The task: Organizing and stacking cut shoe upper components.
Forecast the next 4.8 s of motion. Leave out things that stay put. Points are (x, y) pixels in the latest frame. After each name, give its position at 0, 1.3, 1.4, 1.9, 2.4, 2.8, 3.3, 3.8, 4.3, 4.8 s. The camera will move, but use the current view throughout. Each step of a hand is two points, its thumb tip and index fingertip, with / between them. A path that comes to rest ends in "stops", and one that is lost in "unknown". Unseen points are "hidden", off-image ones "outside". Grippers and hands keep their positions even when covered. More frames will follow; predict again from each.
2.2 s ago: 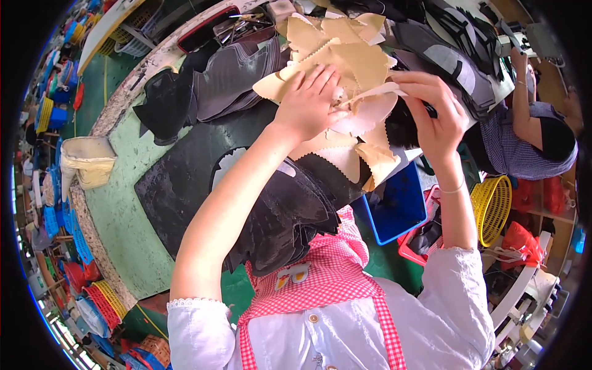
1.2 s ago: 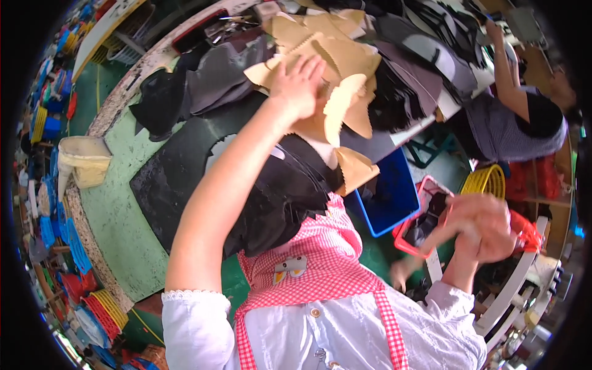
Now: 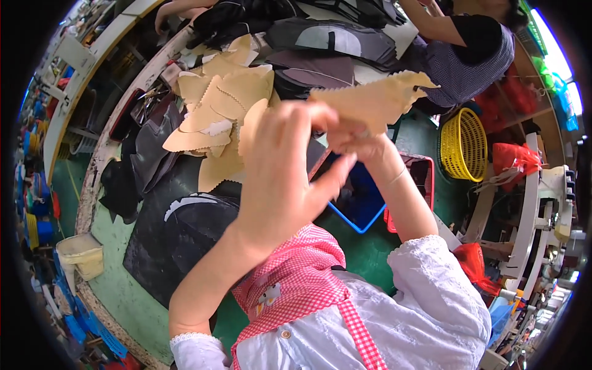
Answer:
tan-backed white toe lining: hidden (281, 129) (306, 60) (288, 73) (329, 89) (299, 82) (275, 119) (321, 187) (344, 114) (305, 119)
left hand: (342, 154)/(331, 120) (229, 135)/(238, 106) (235, 134)/(238, 101) (263, 109)/(271, 100) (279, 103)/(286, 94) (280, 103)/(283, 69) (279, 154)/(281, 149) (292, 210)/(295, 216) (215, 102)/(213, 93) (288, 146)/(284, 153)
right hand: (343, 95)/(317, 99) (322, 123)/(322, 119) (331, 90)/(338, 89) (282, 101)/(274, 119) (308, 111)/(309, 135) (304, 77)/(291, 86) (267, 120)/(283, 114) (292, 162)/(304, 154) (350, 74)/(341, 70) (310, 82)/(297, 92)

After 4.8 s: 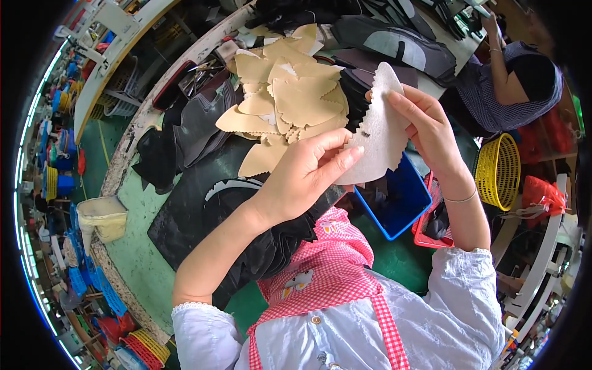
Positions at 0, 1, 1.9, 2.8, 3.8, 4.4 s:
tan-backed white toe lining: (379, 129) (357, 172) (221, 188) (281, 254) (249, 207) (242, 207)
left hand: (361, 154)/(353, 159) (346, 180)/(349, 182) (233, 211)/(255, 215) (236, 256)/(243, 238) (198, 197)/(190, 208) (167, 166)/(156, 164)
right hand: (390, 94)/(373, 99) (380, 150)/(381, 146) (259, 203)/(247, 192) (344, 166)/(339, 167) (262, 182)/(276, 170) (240, 180)/(249, 172)

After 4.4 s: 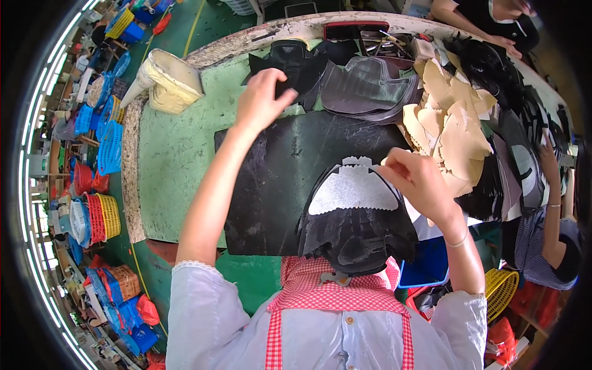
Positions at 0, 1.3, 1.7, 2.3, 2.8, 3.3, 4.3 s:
tan-backed white toe lining: hidden hidden hidden (474, 159) (494, 225) (484, 238) (452, 207)
black shoe upper piece: (289, 65) (175, 92) (368, 238) stops
left hand: (290, 90)/(281, 78) (113, 70)/(120, 60) (401, 183)/(416, 167) (456, 185)/(469, 140) (461, 189)/(451, 190) (469, 175)/(458, 166) (439, 236)/(414, 241)
right hand: (383, 172)/(394, 172) (372, 139)/(369, 127) (444, 154)/(458, 139) (480, 147)/(470, 134) (499, 219)/(486, 230) (489, 232)/(491, 224) (459, 251)/(452, 260)

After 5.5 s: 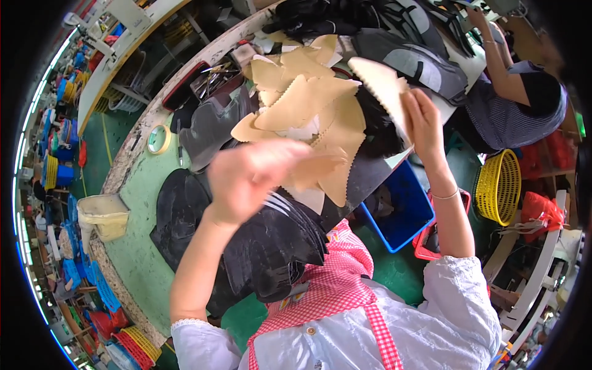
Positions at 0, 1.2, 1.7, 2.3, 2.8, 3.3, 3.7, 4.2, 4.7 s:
tan-backed white toe lining: (384, 91) (261, 111) (251, 133) (282, 163) (263, 109) (255, 150) (237, 181) (266, 193) (297, 260)
left hand: (289, 158)/(291, 147) (285, 139)/(300, 155) (262, 138)/(316, 150) (318, 159)/(311, 156) (300, 136)/(316, 145) (242, 140)/(330, 186) (269, 200)/(283, 205) (269, 222)/(288, 224) (258, 263)/(291, 230)
right hand: (403, 95)/(399, 101) (315, 164)/(308, 150) (321, 148)/(303, 142) (326, 155)/(324, 149) (404, 184)/(396, 172) (321, 185)/(309, 172) (289, 195)/(278, 183) (297, 202)/(297, 194) (358, 165)/(357, 179)

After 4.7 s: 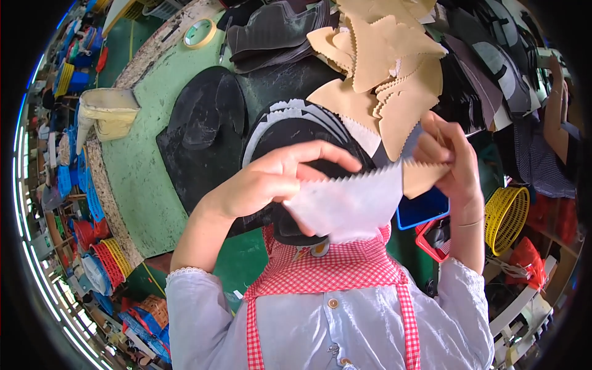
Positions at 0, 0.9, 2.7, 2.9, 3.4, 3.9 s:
tan-backed white toe lining: (350, 203) (295, 150) hidden hidden hidden hidden
tan-backed white toe lining: hidden hidden (334, 67) (378, 109) (383, 141) (315, 160)
left hand: (301, 194)/(351, 165) (269, 154)/(260, 171) (369, 128)/(355, 134) (375, 156)/(348, 167) (377, 169)/(364, 162) (276, 166)/(299, 152)
right hand: (444, 123)/(440, 136) (332, 143)/(345, 140) (378, 136)/(379, 125) (382, 150)/(377, 143) (397, 147)/(391, 143) (412, 169)/(410, 123)

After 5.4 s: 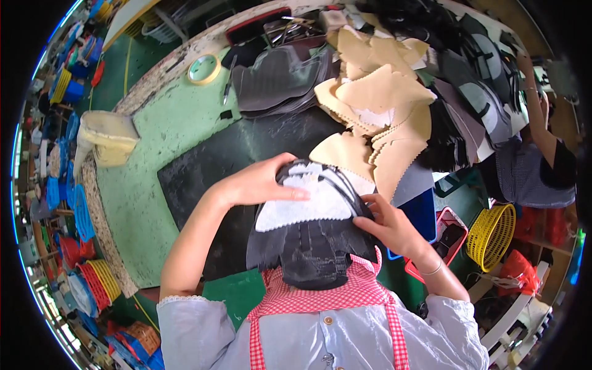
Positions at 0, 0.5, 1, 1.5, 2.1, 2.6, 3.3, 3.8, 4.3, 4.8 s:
pile of tan zigzag-edged pieces: (381, 94) (381, 94) (381, 94) (381, 94) (372, 86) (354, 129) (280, 176) (223, 197) (239, 204) (234, 287)
stack of black shoe uppers: (313, 227) (275, 229) (175, 113) stops
tan-backed white toe lining: (303, 203) (250, 215) (158, 138) stops
black shoe upper piece: (313, 240) (277, 242) (174, 117) (174, 117) (174, 117) (174, 117) hidden hidden hidden hidden
tan zigzag-edged sheet: (398, 162) (398, 162) (405, 192) (410, 143) (409, 130) (388, 189) (346, 254) (327, 279) (251, 205) (237, 298)
tan sheet with white folded tip: (345, 155) (345, 155) (345, 155) (370, 189) (378, 82) (359, 126) (274, 206) (210, 225) (226, 236) (247, 320)
left hand: (304, 197)/(296, 162) (226, 213)/(222, 182) (158, 134)/(152, 131) (340, 188)/(343, 152) (345, 107)/(324, 104) (298, 122)/(323, 119) (236, 228)/(250, 194) (212, 246)/(212, 218) (231, 248)/(236, 222) (259, 312)/(244, 295)
right hand: (356, 222)/(365, 201) (388, 189)/(388, 175) (404, 188)/(408, 175) (413, 147)/(416, 140) (412, 116)/(414, 107) (372, 173)/(398, 144) (334, 226)/(357, 178) (322, 258)/(320, 251) (323, 159)/(318, 126) (266, 208)/(258, 209)

